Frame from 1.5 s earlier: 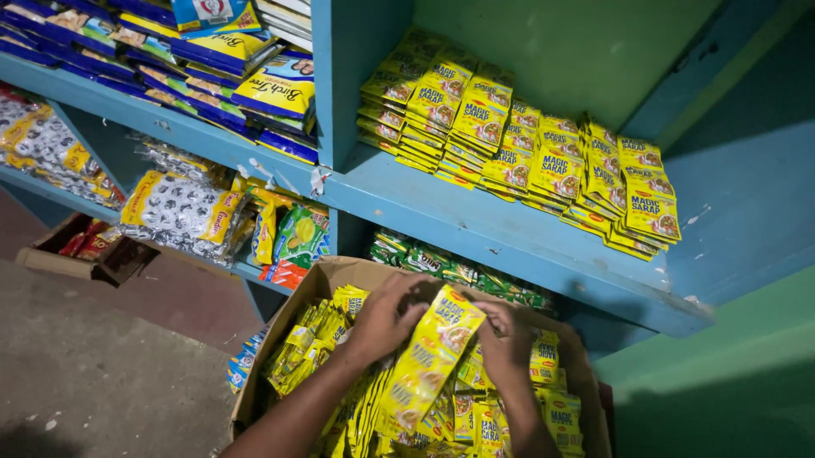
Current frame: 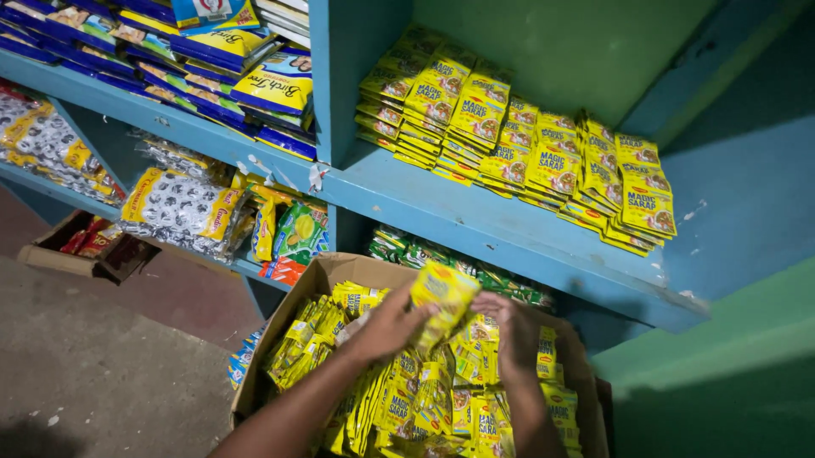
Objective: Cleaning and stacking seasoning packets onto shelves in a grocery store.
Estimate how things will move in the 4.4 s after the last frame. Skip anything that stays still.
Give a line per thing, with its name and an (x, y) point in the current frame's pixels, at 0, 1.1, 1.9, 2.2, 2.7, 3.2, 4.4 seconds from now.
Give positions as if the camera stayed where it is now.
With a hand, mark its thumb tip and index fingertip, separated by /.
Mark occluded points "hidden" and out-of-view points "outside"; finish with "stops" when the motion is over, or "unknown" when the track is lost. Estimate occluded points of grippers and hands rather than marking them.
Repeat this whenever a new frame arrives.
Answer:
bundle of yellow Magic Sarap packet strips: (439, 305) (405, 198) (418, 279) (426, 292) (423, 332) (437, 331) (457, 316)
left hand: (432, 307)/(440, 295) (382, 126)/(379, 52) (424, 282)/(434, 254) (430, 294)/(439, 275) (416, 330)/(422, 318) (433, 329)/(439, 305) (455, 319)/(453, 285)
right hand: (504, 310)/(483, 302) (418, 341)/(442, 335) (472, 321)/(469, 307) (477, 322)/(471, 306) (492, 317)/(484, 311) (479, 322)/(472, 304) (491, 323)/(488, 289)

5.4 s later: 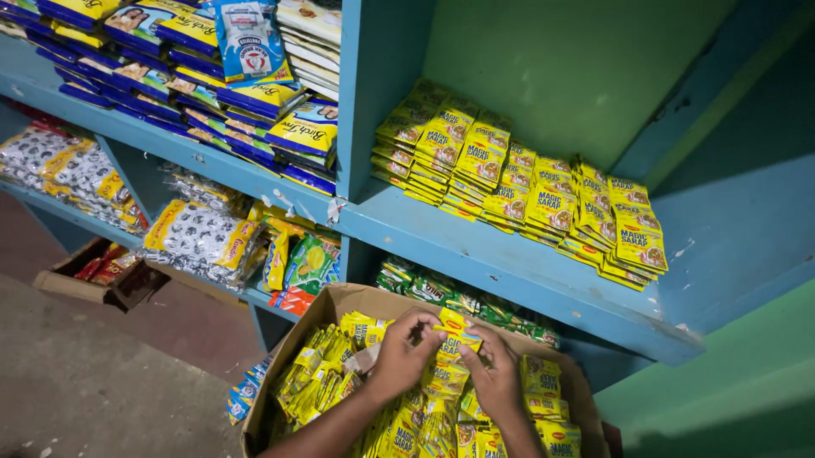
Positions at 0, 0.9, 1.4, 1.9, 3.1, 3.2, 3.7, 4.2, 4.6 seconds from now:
bundle of yellow Magic Sarap packet strips: (450, 356) (448, 369) (448, 378) (439, 376) (413, 266) (410, 272) (350, 300) (429, 350) (469, 341)
left hand: (443, 337)/(441, 328) (445, 349)/(446, 344) (446, 358)/(450, 350) (442, 348)/(442, 324) (381, 176)/(405, 166) (374, 175)/(401, 166) (313, 205)/(347, 208) (432, 300)/(438, 303) (476, 315)/(479, 310)
right hand: (463, 351)/(467, 331) (481, 342)/(478, 336) (479, 350)/(469, 351) (466, 356)/(463, 346) (403, 424)/(393, 384) (408, 412)/(397, 381) (500, 346)/(481, 315) (490, 352)/(474, 347) (454, 367)/(471, 329)

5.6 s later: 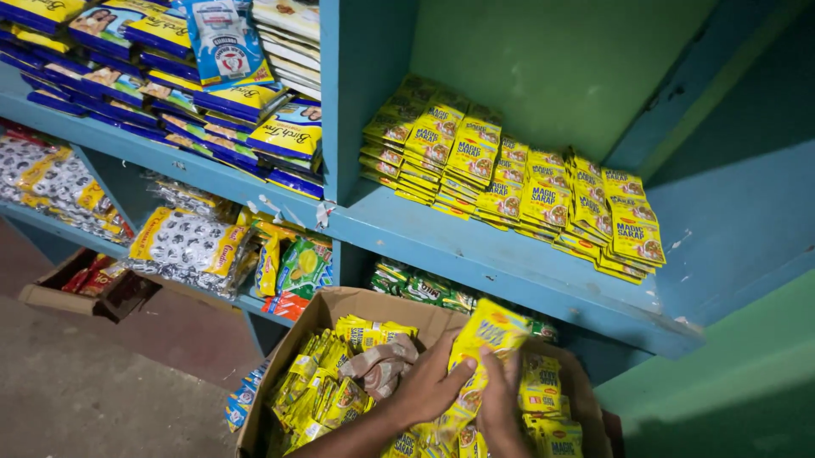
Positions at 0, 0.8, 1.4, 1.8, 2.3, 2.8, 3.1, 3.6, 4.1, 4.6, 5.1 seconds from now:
bundle of yellow Magic Sarap packet strips: (479, 359) (498, 349) (507, 346) (511, 343) (534, 337) (553, 316) (584, 204) (570, 145) (549, 134) (525, 144) (520, 142)
left hand: (467, 363)/(467, 335) (478, 387)/(477, 352) (482, 386)/(471, 345) (483, 397)/(476, 360) (481, 384)/(476, 326) (481, 377)/(473, 319) (516, 298)/(542, 276) (526, 174)/(564, 185) (542, 172)/(545, 167) (530, 163)/(533, 162) (529, 159)/(532, 159)
right hand: (486, 355)/(501, 326) (513, 346)/(518, 327) (511, 343)/(522, 328) (516, 340)/(527, 325) (548, 338)/(552, 336) (577, 309)/(588, 296) (606, 179)/(605, 167) (593, 109)/(571, 115) (559, 110)/(555, 122) (530, 131)/(532, 139) (529, 107)/(535, 113)

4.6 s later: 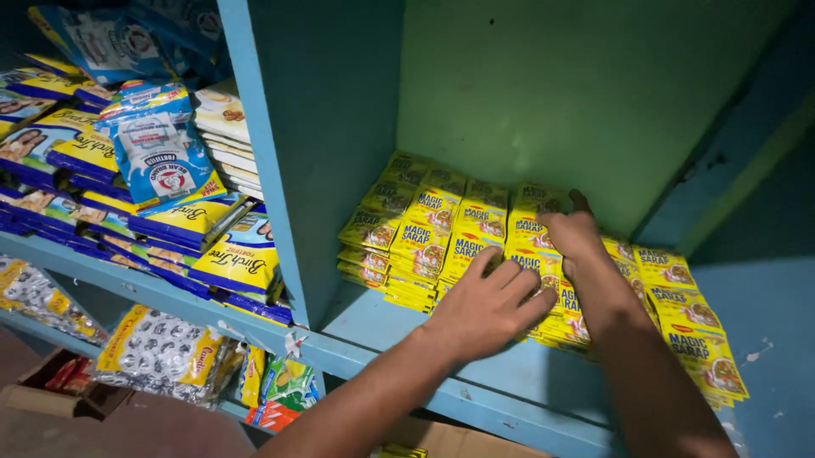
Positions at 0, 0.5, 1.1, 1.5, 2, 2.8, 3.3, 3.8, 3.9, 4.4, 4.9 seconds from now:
bundle of yellow Magic Sarap packet strips: (535, 242) (529, 246) (529, 248) (529, 248) (530, 249) (525, 275) stops
striped beige cleaning cloth: outside outside outside outside outside outside outside outside outside (366, 413) (365, 418)
left hand: (543, 295)/(546, 293) (541, 293)/(544, 290) (549, 308)/(549, 288) (542, 314)/(545, 286) (540, 306)/(537, 294) (487, 268)/(497, 246) outside outside outside outside/(344, 430) outside/(343, 430)
right hand: (540, 218)/(543, 225) (535, 199)/(544, 201) (539, 190)/(544, 199) (569, 172)/(560, 185) (587, 183)/(571, 184) (630, 248)/(604, 223) outside outside outside outside outside

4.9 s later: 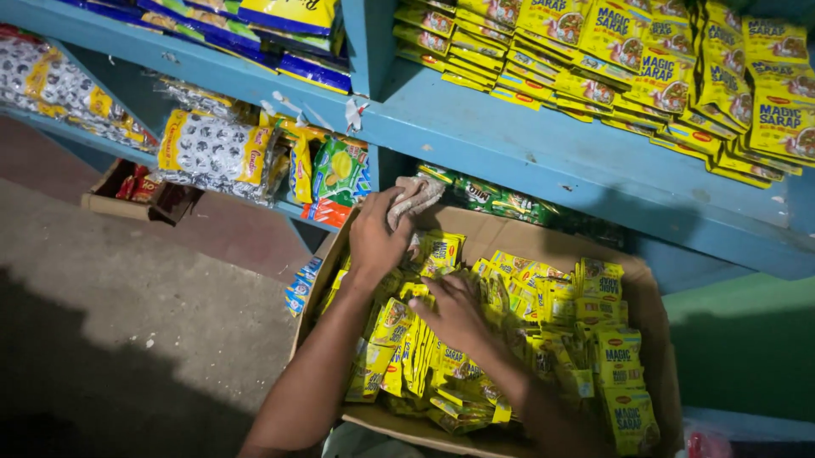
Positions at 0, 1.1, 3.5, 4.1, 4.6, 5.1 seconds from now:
striped beige cleaning cloth: (414, 200) (406, 199) (420, 210) (421, 207) (426, 209) (396, 188)
long strip of yellow Magic Sarap packets: (418, 343) (446, 332) hidden hidden outside (487, 275)
left hand: (410, 219)/(404, 193) (402, 220)/(396, 194) (411, 223)/(406, 199) (414, 223)/(408, 199) (414, 230)/(411, 204) (391, 214)/(371, 181)
right hand: (416, 298)/(424, 277) (448, 297)/(446, 269) unknown

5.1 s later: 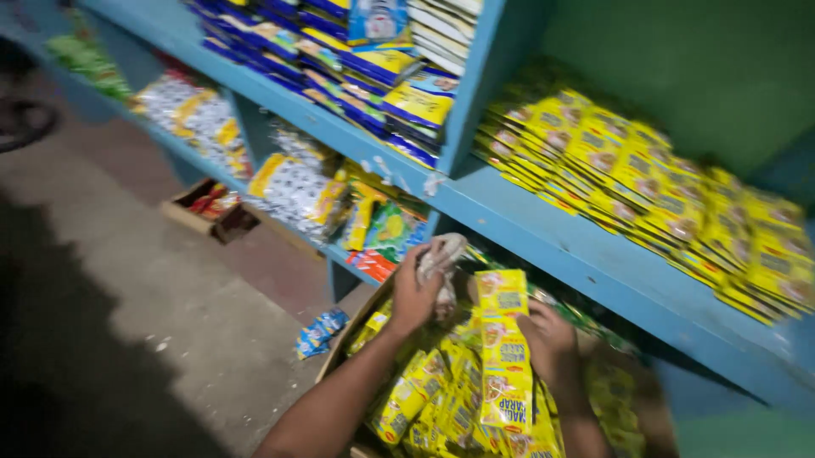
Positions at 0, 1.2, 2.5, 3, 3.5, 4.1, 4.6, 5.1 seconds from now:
striped beige cleaning cloth: (442, 261) (537, 351) (550, 351) (539, 333) (546, 365) (540, 357) (533, 335) (514, 335)
long strip of yellow Magic Sarap packets: (506, 350) (507, 406) (488, 417) (487, 409) (520, 388) (534, 379) (495, 410) (514, 402)
left hand: (438, 276)/(429, 246) (527, 373)/(527, 341) (542, 363)/(541, 337) (530, 347)/(534, 320) (534, 383)/(541, 360) (533, 372)/(546, 356) (522, 355)/(529, 333) (503, 321)/(516, 312)
right hand: (520, 321)/(519, 305) (580, 365)/(534, 343) (555, 370)/(538, 351) (545, 364)/(513, 344) (577, 362)/(554, 347) (594, 366)/(562, 341) (562, 357)/(534, 333) (534, 355)/(523, 347)

